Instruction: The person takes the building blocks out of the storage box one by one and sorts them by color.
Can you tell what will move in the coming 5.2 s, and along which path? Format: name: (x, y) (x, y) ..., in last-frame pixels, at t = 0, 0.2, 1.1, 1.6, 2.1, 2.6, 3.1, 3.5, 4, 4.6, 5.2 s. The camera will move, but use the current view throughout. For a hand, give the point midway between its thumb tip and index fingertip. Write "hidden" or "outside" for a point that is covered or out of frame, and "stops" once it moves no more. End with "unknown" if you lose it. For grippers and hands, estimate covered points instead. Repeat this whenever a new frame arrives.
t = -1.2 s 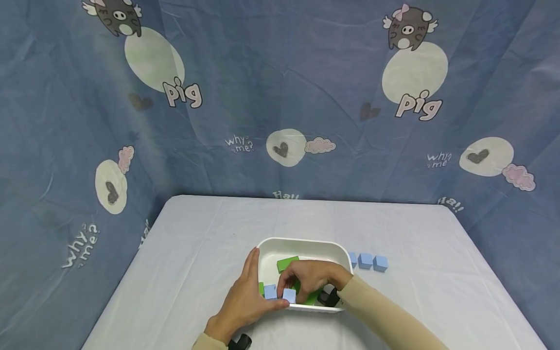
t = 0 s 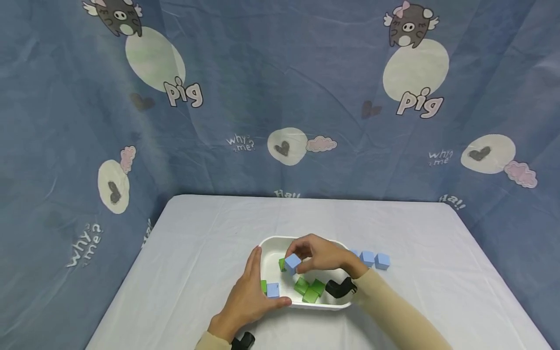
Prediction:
light blue cube: (293, 262) (300, 251) (340, 233) (362, 230) (391, 234) (406, 244) (407, 254) (405, 258) (403, 260) (400, 261) (399, 263)
right hand: (282, 266) (290, 253) (328, 236) (350, 231) (377, 235) (390, 246) (393, 254) (392, 258) (390, 260) (386, 262) (391, 249)

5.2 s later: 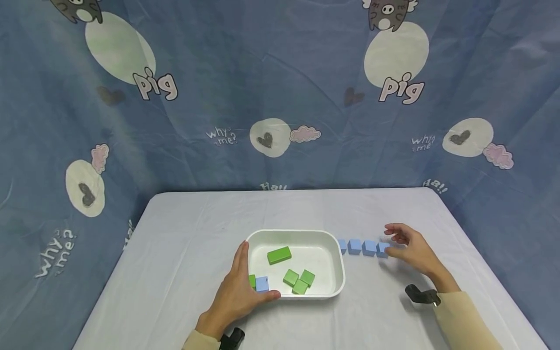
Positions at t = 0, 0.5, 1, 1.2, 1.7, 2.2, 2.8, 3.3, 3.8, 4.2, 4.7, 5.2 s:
right hand: (375, 237) (368, 225) (345, 220) (333, 219) (315, 218) (298, 218) (287, 225) (280, 232) (272, 238) (268, 242) (263, 246) (260, 254)

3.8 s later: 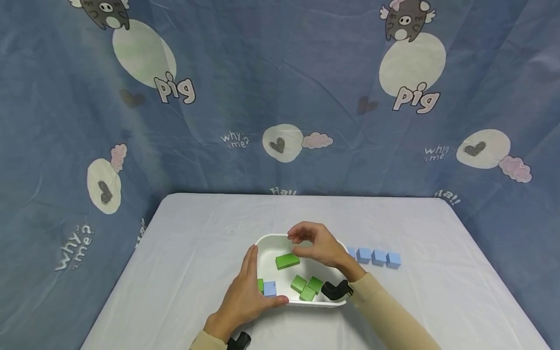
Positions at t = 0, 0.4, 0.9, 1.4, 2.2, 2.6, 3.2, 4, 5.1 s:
light blue cube: (270, 289) (270, 289) (270, 289) (270, 289) (270, 289) (270, 289) (277, 290) (275, 287) (286, 249)
right hand: (282, 242) (278, 247) (274, 250) (270, 258) (270, 278) (268, 286) (268, 292) (269, 288) (278, 248)

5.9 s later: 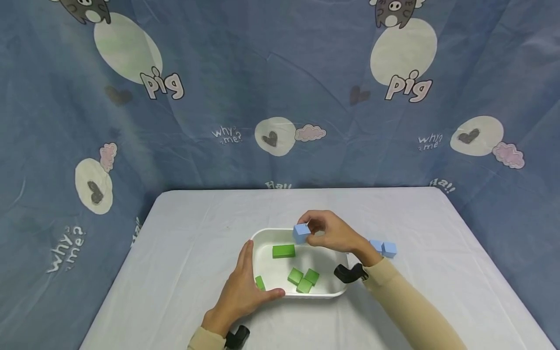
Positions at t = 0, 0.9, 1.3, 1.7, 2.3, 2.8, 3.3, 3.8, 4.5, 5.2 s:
light blue cube: (302, 232) (318, 225) (330, 222) (344, 219) (371, 215) (386, 207) (399, 217) (408, 230) (406, 243) (405, 247)
right hand: (294, 234) (310, 226) (322, 223) (336, 220) (362, 215) (377, 208) (387, 219) (395, 232) (394, 244) (394, 250)

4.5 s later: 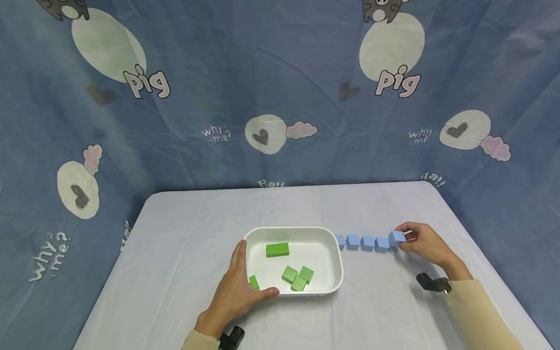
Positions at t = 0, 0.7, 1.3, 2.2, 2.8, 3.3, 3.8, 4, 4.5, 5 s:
right hand: (386, 239) (386, 246) (385, 240) (376, 217) (363, 211) (345, 212) (332, 217) (328, 219) (313, 227) (307, 229)

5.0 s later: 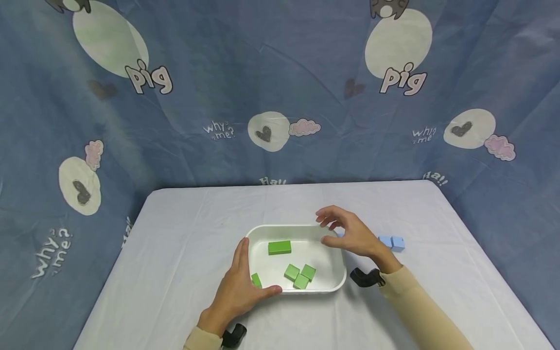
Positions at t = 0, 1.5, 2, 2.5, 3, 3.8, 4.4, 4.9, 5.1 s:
right hand: (310, 227) (281, 226) (284, 233) (281, 235) (280, 243) (280, 270) (284, 276) stops

